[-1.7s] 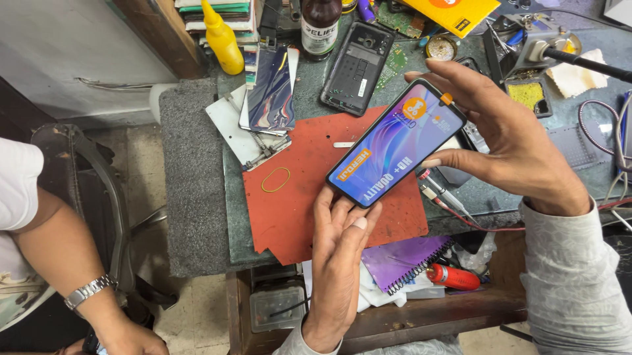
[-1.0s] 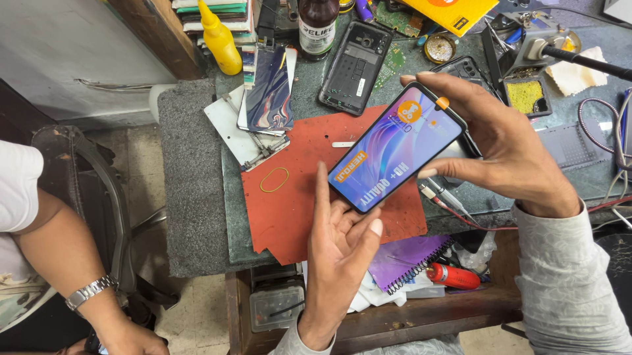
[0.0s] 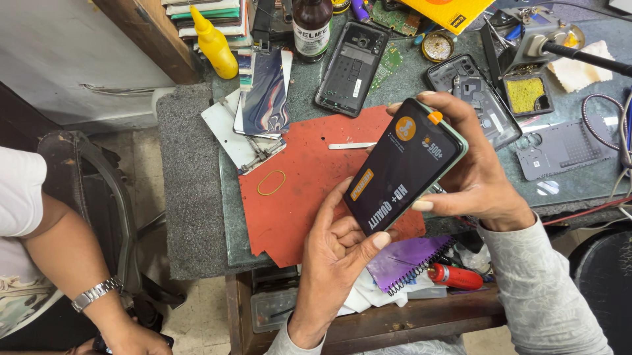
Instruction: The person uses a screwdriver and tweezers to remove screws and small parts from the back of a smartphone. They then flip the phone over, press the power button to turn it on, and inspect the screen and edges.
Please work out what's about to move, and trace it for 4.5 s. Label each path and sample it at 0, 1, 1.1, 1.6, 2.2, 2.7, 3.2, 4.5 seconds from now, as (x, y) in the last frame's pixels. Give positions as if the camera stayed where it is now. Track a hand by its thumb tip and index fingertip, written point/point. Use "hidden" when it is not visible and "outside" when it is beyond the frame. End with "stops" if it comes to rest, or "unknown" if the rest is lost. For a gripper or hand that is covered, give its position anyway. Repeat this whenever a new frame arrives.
green-edged smartphone: (405, 168) (331, 204) (318, 196) (288, 188) (273, 175) (275, 167) (286, 163) (292, 158)
black phone frame with white sticker: (352, 68) (352, 68) (352, 68) (352, 68) (349, 82) (334, 90) stops
left hand: (384, 236)/(351, 179) (317, 196)/(283, 147) (320, 195)/(254, 142) (299, 189)/(210, 150) (286, 180)/(201, 139) (287, 171)/(202, 133) (298, 164)/(211, 130) (307, 157)/(219, 127)
right hand: (415, 209)/(425, 98) (408, 234)/(391, 212) (411, 210)/(406, 192) (411, 89)/(402, 67) (371, 97)/(319, 61) (346, 92)/(317, 42) outside outside

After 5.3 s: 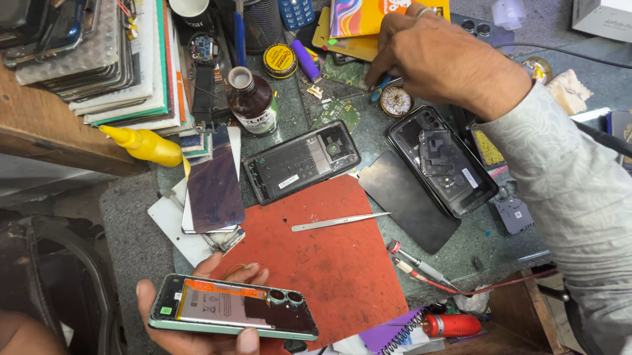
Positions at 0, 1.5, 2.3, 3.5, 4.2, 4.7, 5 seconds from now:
green-edged smartphone: (233, 308) (228, 313) outside outside outside outside outside
blue and green handled brush: (380, 88) (364, 65) hidden hidden hidden hidden hidden
left hand: (250, 309)/(141, 283) (135, 286)/(211, 262) outside/(131, 329) outside/(181, 347) outside/(163, 342) outside/(200, 339) outside/(188, 348)
right hand: (398, 80)/(368, 81) (382, 70)/(379, 56) outside/(361, 350) outside outside outside outside

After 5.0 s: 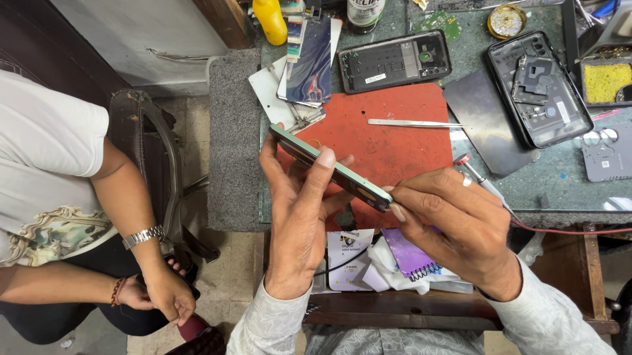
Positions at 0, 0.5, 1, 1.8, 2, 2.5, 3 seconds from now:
green-edged smartphone: (331, 169) (329, 173) (315, 153) (328, 163) (329, 168) (336, 165) (344, 185)
left hand: (325, 156)/(279, 128) (324, 161)/(283, 130) (334, 157)/(267, 99) (357, 198)/(306, 108) (367, 193)/(309, 113) (373, 198)/(342, 133) (374, 207)/(303, 142)
right hand: (395, 200)/(394, 190) (387, 201)/(391, 197) (376, 204)/(372, 193) (364, 170)/(359, 144) (359, 159)/(354, 133) (382, 163)/(383, 152) (403, 194)/(382, 170)

